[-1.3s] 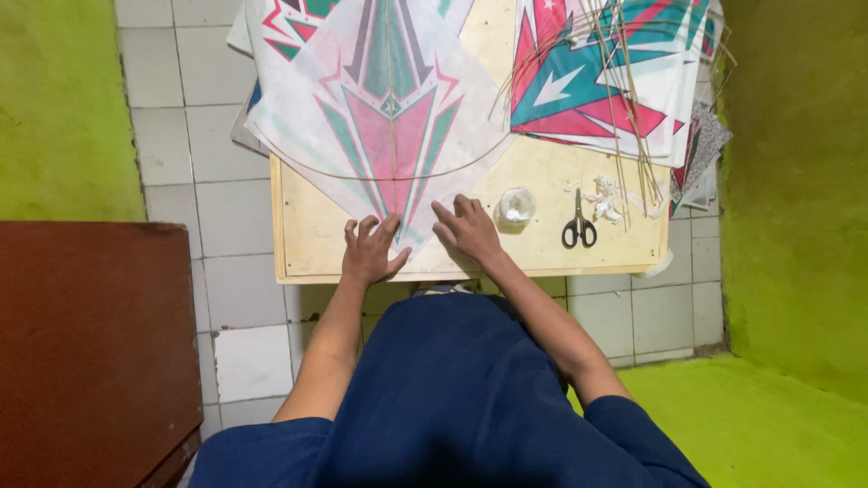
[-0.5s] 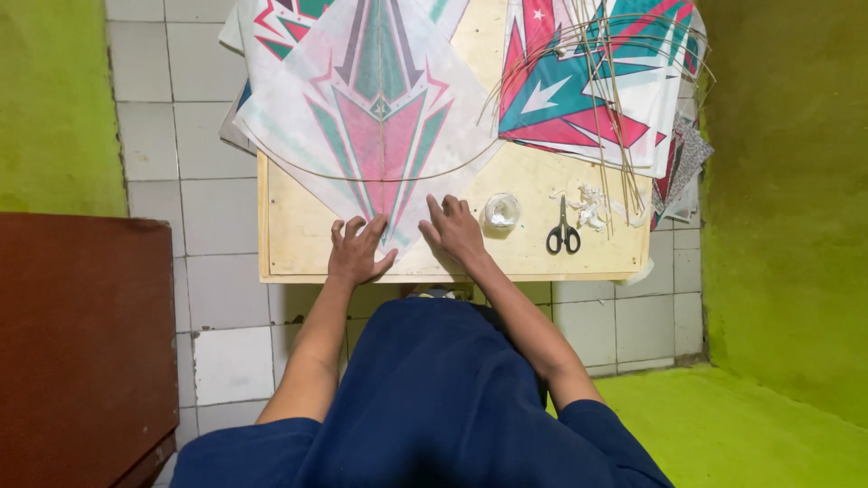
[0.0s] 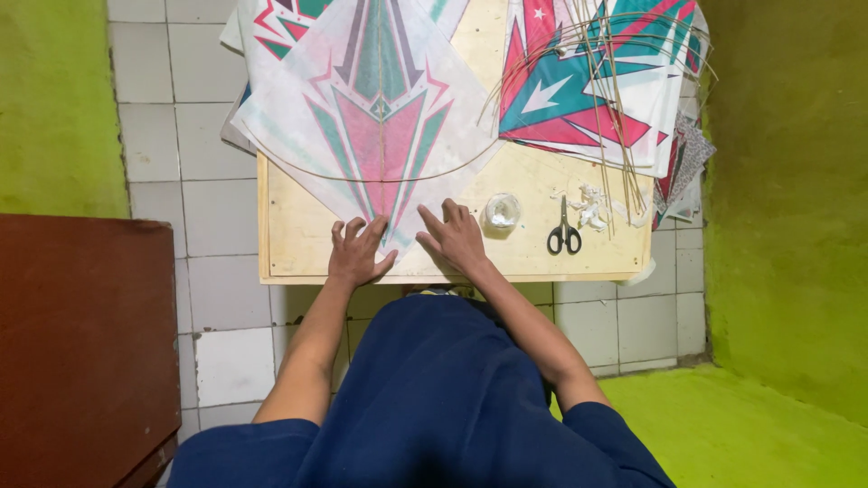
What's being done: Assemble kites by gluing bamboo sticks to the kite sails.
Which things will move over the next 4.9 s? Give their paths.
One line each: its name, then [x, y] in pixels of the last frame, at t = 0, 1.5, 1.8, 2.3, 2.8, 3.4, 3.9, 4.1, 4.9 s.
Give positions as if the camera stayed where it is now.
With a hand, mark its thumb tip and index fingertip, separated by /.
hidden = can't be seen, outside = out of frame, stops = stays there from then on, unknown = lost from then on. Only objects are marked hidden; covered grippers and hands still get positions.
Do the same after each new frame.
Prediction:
clear plastic cup of white glue: [502, 213] [498, 210] [494, 205] [515, 199] stops
right hand: [418, 232]/[421, 206] [484, 223]/[497, 212] [478, 219]/[494, 211] [501, 212]/[521, 196] [471, 213]/[494, 185] [430, 225]/[437, 195] [427, 221]/[434, 200] [430, 215]/[440, 192] [494, 206]/[536, 174]

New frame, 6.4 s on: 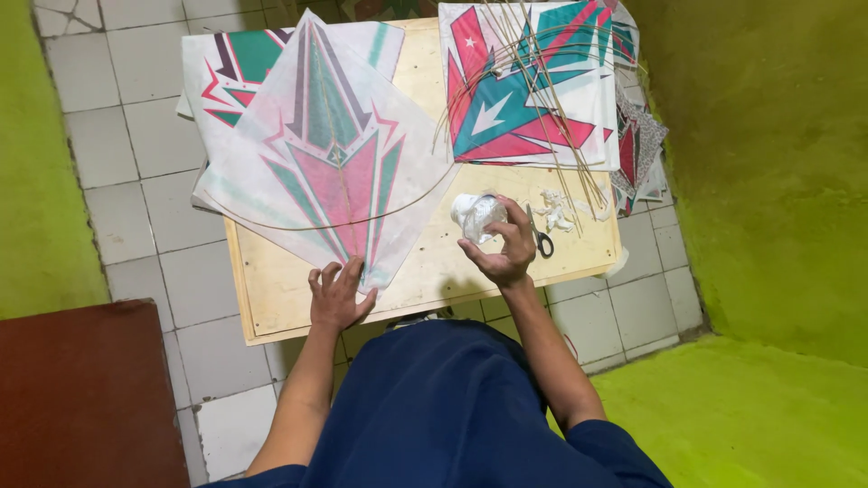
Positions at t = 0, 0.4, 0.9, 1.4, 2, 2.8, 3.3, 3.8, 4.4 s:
right hand: [458, 239]/[489, 232] [466, 228]/[499, 202] [469, 239]/[487, 219] [411, 251]/[416, 221] [415, 240]/[416, 218] [412, 241]/[416, 217] [415, 238]/[416, 217] [396, 263]/[391, 241] [399, 260]/[394, 239]

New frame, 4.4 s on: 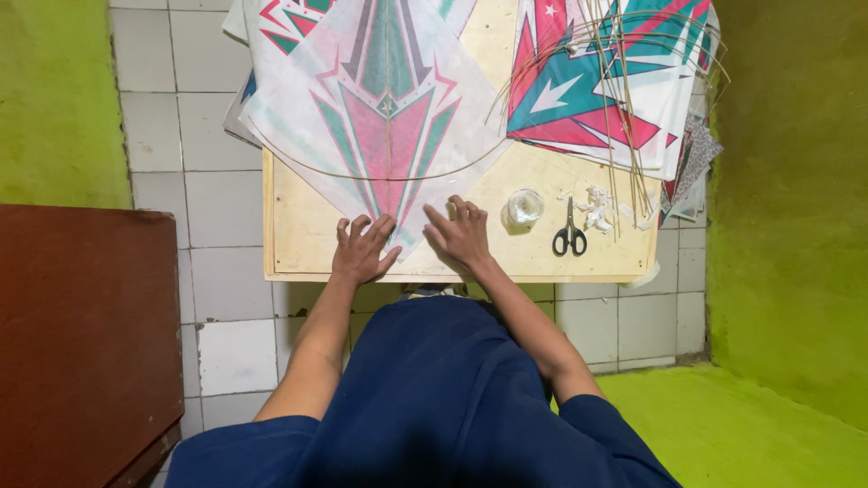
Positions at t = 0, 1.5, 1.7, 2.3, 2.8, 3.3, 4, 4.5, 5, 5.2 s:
right hand: [426, 225]/[425, 203] [440, 207]/[459, 174] [487, 209]/[515, 183] [508, 223]/[527, 210] [513, 232]/[532, 226] [513, 233]/[534, 228] [518, 223]/[558, 201] [466, 218]/[494, 193] [448, 206]/[460, 181] [447, 205]/[459, 183]

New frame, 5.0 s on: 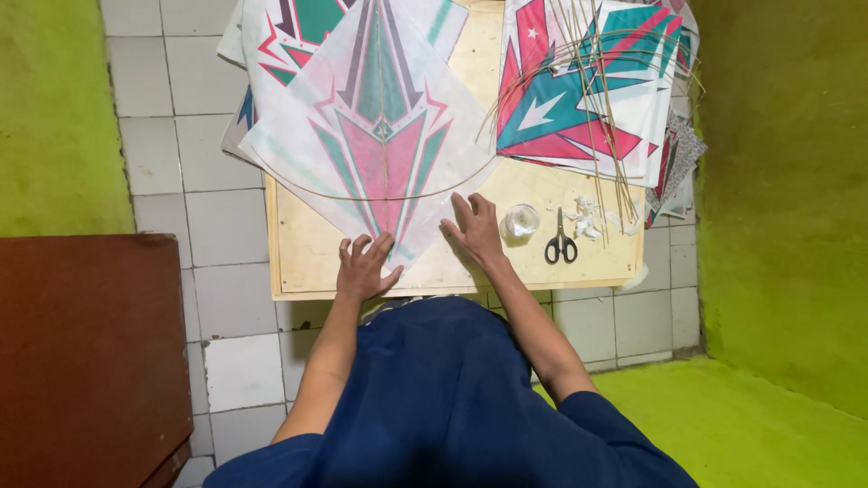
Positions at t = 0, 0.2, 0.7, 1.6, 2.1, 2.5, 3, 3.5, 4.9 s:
clear plastic cup of white glue: [519, 222] [519, 222] [519, 222] [519, 222] [519, 222] [519, 222] [522, 223] [494, 229] [510, 219]
right hand: [443, 221]/[453, 197] [441, 221]/[452, 199] [445, 215]/[453, 197] [443, 226]/[445, 206] [448, 209]/[458, 192] [454, 223]/[456, 204] [514, 235]/[535, 217] [491, 242]/[503, 228] [504, 229]/[522, 224]

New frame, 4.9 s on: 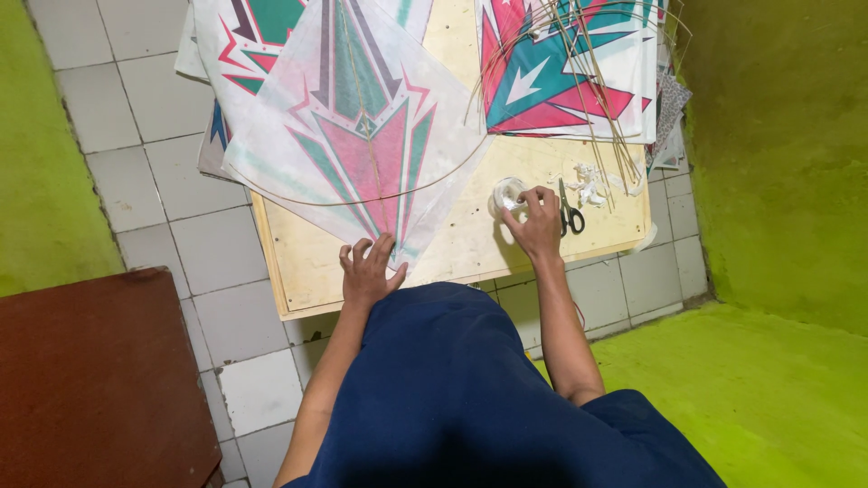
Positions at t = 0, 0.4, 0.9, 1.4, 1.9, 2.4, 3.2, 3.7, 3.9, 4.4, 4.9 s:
right hand: [504, 208]/[522, 201] [454, 209]/[466, 187] [448, 198]/[468, 170] [442, 196]/[457, 173] [446, 195]/[457, 175] [437, 207]/[448, 191] [437, 210]/[450, 181] [510, 210]/[526, 185] [517, 215]/[526, 203] stops

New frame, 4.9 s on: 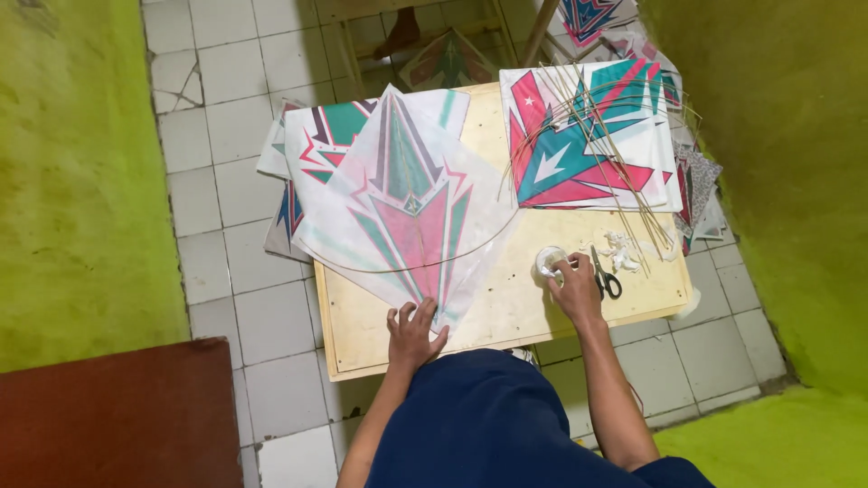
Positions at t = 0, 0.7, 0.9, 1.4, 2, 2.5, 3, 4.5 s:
right hand: [550, 279]/[553, 268] [549, 282]/[559, 258] [552, 279]/[565, 255] [498, 265]/[506, 235] [487, 254]/[501, 238] [486, 249]/[505, 234] [491, 250]/[507, 232] [479, 244]/[501, 236]

